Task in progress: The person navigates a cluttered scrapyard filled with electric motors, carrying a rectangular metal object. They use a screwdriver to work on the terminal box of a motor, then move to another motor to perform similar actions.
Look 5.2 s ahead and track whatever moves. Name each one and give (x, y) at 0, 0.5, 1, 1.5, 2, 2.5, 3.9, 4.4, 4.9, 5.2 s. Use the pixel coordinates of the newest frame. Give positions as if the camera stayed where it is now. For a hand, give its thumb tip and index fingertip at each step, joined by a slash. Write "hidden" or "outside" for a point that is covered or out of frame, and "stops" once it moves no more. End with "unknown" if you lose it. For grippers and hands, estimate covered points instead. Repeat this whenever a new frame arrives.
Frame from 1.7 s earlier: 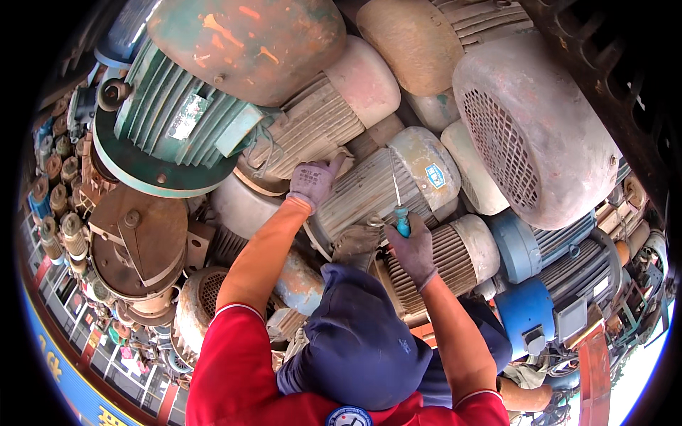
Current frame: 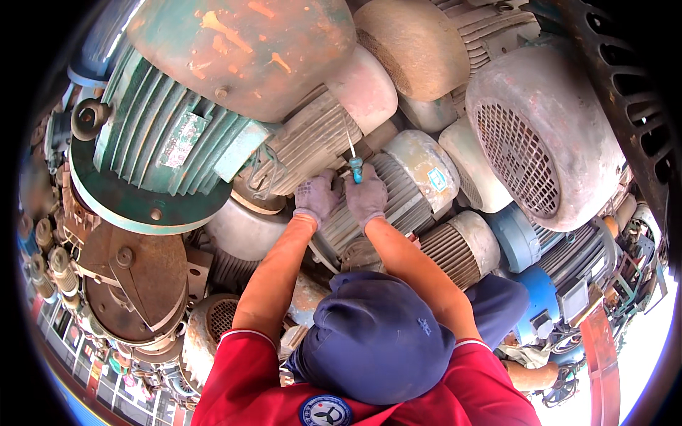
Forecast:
teal-handled screwdriver: (355, 161) (358, 168) (390, 220) (381, 215) (381, 214) stops
left hand: (341, 183)/(333, 179) (340, 183)/(331, 178) (332, 172)/(325, 171) (332, 171)/(323, 174) (331, 170)/(322, 173) stops
right hand: (349, 176)/(361, 172) (356, 188)/(366, 176) (389, 236)/(397, 222) (386, 234)/(390, 219) (388, 233)/(390, 219) (386, 231)/(389, 217) (384, 228)/(385, 215) stops

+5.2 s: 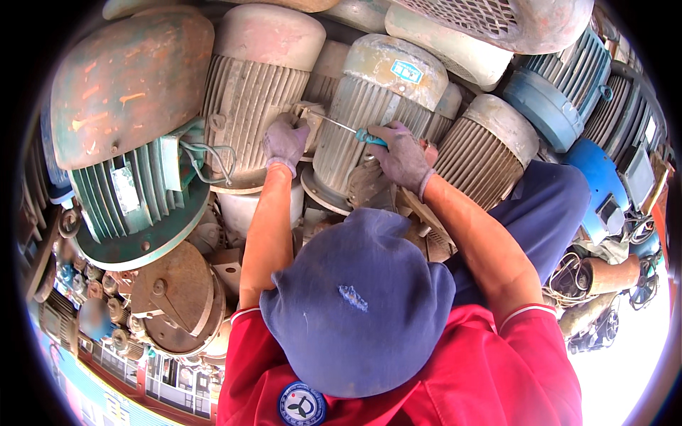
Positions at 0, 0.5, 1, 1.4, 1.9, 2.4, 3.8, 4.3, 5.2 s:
teal-handled screwdriver: (360, 134) (359, 136) (356, 141) (365, 135) (365, 137) (365, 136) (354, 147) (346, 149) (343, 152)
left hand: (302, 120)/(296, 122) (302, 120)/(297, 122) (324, 113)/(334, 116) (330, 107)/(336, 113) (323, 127)/(329, 128) (312, 153)/(307, 155) (312, 116)/(314, 118) (300, 114)/(309, 103) (304, 127)/(309, 107)
right hand: (375, 147)/(370, 134) (374, 148)/(371, 140) (368, 151)/(366, 141) (376, 145)/(376, 134) (378, 149)/(376, 132) (380, 147)/(378, 131) (363, 158)/(364, 148) (353, 166)/(356, 153) (351, 166)/(353, 161)

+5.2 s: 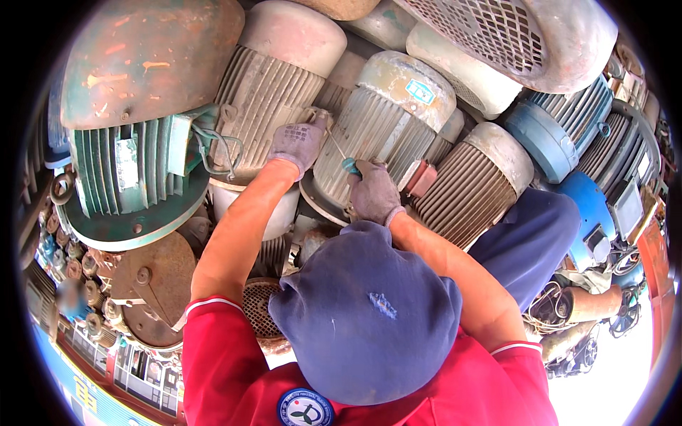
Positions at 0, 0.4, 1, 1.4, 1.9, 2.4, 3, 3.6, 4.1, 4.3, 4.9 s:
teal-handled screwdriver: (347, 162) (364, 149) (372, 147) (373, 146) (373, 147) (374, 149) (374, 147) (371, 150) (377, 145) stops
left hand: (311, 132)/(319, 113) (328, 136)/(324, 123) (335, 117)/(348, 122) (336, 116)/(349, 122) (337, 113)/(346, 122) (339, 112)/(346, 120) (337, 111)/(345, 121) (355, 125)/(365, 138) (357, 121)/(368, 134) (353, 119)/(365, 131) (352, 117)/(364, 130)
right hand: (354, 177)/(356, 172) (370, 162)/(374, 155) (376, 158)/(379, 147) (394, 168)/(399, 151) (405, 160)/(402, 156) (408, 164)/(406, 167) (411, 162)/(409, 159) (410, 168)/(406, 163) (416, 160)/(408, 165) stops

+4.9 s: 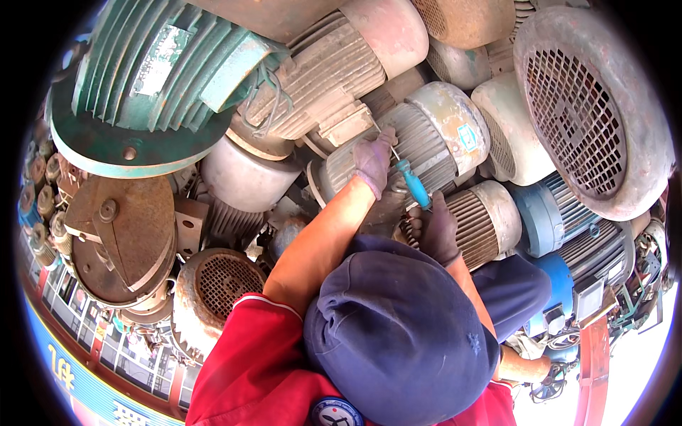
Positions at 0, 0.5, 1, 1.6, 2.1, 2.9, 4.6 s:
left hand: (389, 127)/(392, 143) (388, 126)/(389, 141) (385, 122)/(383, 131) (387, 120)/(392, 136) (399, 133)/(401, 150) (390, 127)/(392, 144) (389, 130)/(395, 147)

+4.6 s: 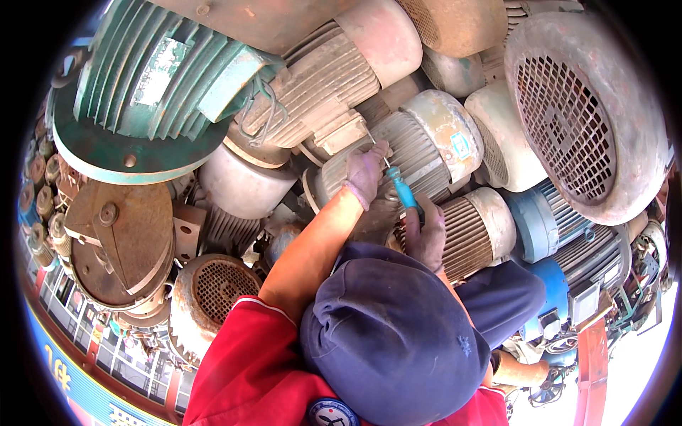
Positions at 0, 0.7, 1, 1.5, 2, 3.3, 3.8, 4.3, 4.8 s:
left hand: (384, 138)/(389, 154) (382, 131)/(387, 147) (384, 131)/(388, 146) (380, 126)/(383, 141) (379, 123)/(383, 138) (374, 124)/(383, 140) (374, 124)/(382, 140) (379, 133)/(388, 146) (380, 132)/(388, 146)
right hand: (416, 206)/(424, 193) (420, 204)/(415, 206) (425, 202)/(418, 205) (416, 202)/(423, 194) (420, 201)/(410, 196) (413, 196)/(402, 204) (409, 195)/(405, 201) (406, 189)/(414, 187) (411, 182)/(404, 192)

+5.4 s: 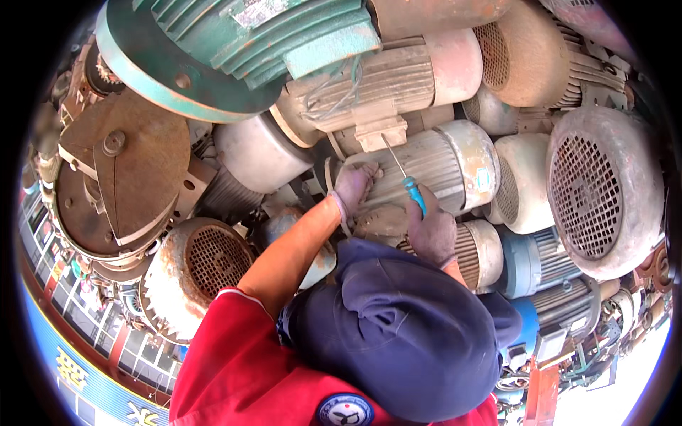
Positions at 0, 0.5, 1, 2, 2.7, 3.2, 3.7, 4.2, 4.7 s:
teal-handled screwdriver: (408, 181) (432, 184) (417, 201) (589, 419) outside outside outside outside outside
rectangular phone in a yellowed case: (554, 355) (554, 355) (554, 355) (554, 339) (539, 379) outside hidden hidden hidden
left hand: (375, 162)/(379, 176) (355, 124)/(393, 146) (406, 158)/(416, 172) unknown
right hand: (415, 200)/(424, 186) (435, 204)/(441, 191) (422, 234)/(431, 204) (543, 347)/(545, 345) (531, 388)/(530, 378) outside unknown

